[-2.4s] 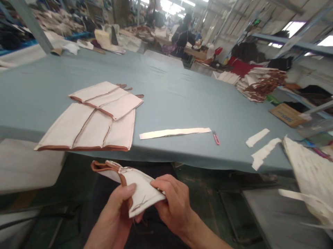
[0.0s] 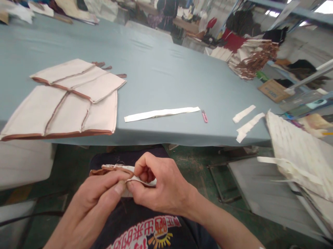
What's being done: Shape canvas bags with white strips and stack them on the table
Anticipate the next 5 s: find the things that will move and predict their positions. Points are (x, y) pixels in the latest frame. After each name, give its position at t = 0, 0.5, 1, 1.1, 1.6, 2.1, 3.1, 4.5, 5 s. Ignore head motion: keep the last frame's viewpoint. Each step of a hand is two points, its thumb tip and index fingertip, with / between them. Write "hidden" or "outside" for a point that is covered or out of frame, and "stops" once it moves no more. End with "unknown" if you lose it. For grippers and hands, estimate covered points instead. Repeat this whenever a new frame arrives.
cream canvas bag with brown trim: (125, 177) (125, 177) (114, 178) (114, 184) (116, 202) (120, 201) (128, 196) (131, 167) (128, 165)
left hand: (127, 178)/(137, 185) (124, 175)/(128, 187) (109, 171)/(110, 193) (107, 177)/(108, 194) (109, 188)/(108, 208) (115, 182)/(109, 205) unknown
right hand: (129, 186)/(139, 180) (120, 185)/(131, 178) (110, 196)/(120, 183) (113, 201)/(117, 188) (108, 193)/(104, 187) (118, 173)/(129, 184) (119, 167)/(127, 173) (136, 137)/(137, 134) (132, 139)/(134, 129)

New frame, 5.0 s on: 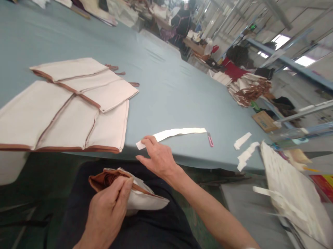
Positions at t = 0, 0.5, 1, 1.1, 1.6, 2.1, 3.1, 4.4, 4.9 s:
cream canvas bag with brown trim: (133, 194) (136, 193) (140, 192) (141, 191) (144, 191) (143, 190) (147, 182) (166, 221) (161, 232)
short white fabric strip: hidden hidden hidden hidden hidden hidden (192, 113) (159, 179) (142, 200)
left hand: (127, 182)/(128, 193) (132, 170)/(131, 180) (142, 157)/(139, 159) (141, 155)/(138, 157) (142, 153)/(140, 148) (142, 153)/(142, 147) (142, 149)/(139, 152) (166, 181)/(161, 160) (164, 196)/(169, 187)
right hand: (137, 156)/(140, 145) (138, 152)/(141, 145) (148, 144)/(145, 149) (149, 144)/(145, 149) (147, 143)/(146, 147) (181, 130)/(179, 135) (207, 104)/(206, 107) (203, 171)/(189, 171) (194, 181)/(180, 176)

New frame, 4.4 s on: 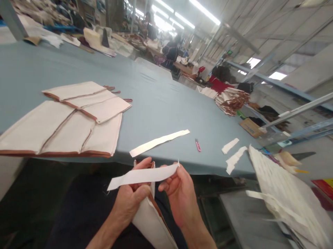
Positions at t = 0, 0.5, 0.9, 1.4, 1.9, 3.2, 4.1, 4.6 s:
cream canvas bag with brown trim: (150, 216) (145, 225) (144, 232) (143, 229) (125, 220) (134, 210) (131, 210) (129, 213)
short white fabric strip: (144, 176) (128, 196) (137, 201) (132, 194) (143, 196) (153, 205) (148, 200) (143, 198)
left hand: (149, 177)/(149, 163) (148, 192)/(155, 186) (155, 205)/(163, 209) (149, 206)/(147, 221) (128, 208)/(119, 197) (139, 198)/(135, 214) (136, 198)/(132, 216) (128, 195)/(129, 206)
right hand: (176, 163)/(169, 168) (178, 180)/(169, 180) (130, 211)/(134, 199) (135, 194)/(132, 200) (143, 188)/(142, 203) (142, 201)/(143, 209) (134, 200)/(142, 200) (129, 200)/(138, 200)

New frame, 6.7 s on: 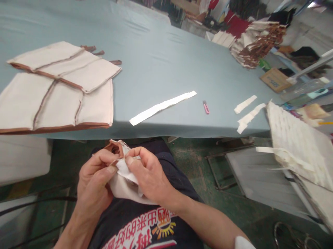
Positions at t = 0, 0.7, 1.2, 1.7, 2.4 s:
cream canvas bag with brown trim: (126, 180) (139, 188) (136, 186) (138, 185) (137, 183)
short white fabric strip: (128, 171) (143, 178) (145, 188) (144, 188) (145, 191)
right hand: (121, 162)/(125, 162) (156, 158)/(158, 152) (130, 175)/(146, 168) (128, 177)/(142, 170) (143, 173)/(138, 177)

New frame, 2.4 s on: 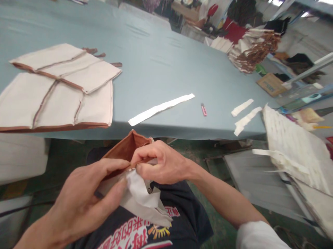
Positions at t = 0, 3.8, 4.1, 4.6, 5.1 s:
cream canvas bag with brown trim: (134, 181) (140, 169) (152, 161) (141, 184) (131, 186)
short white fabric strip: (142, 190) (171, 166) hidden hidden hidden
right hand: (140, 172)/(135, 176) (167, 152)/(157, 158) (175, 147)/(164, 157) (156, 151)/(151, 152) (136, 165)/(144, 160)

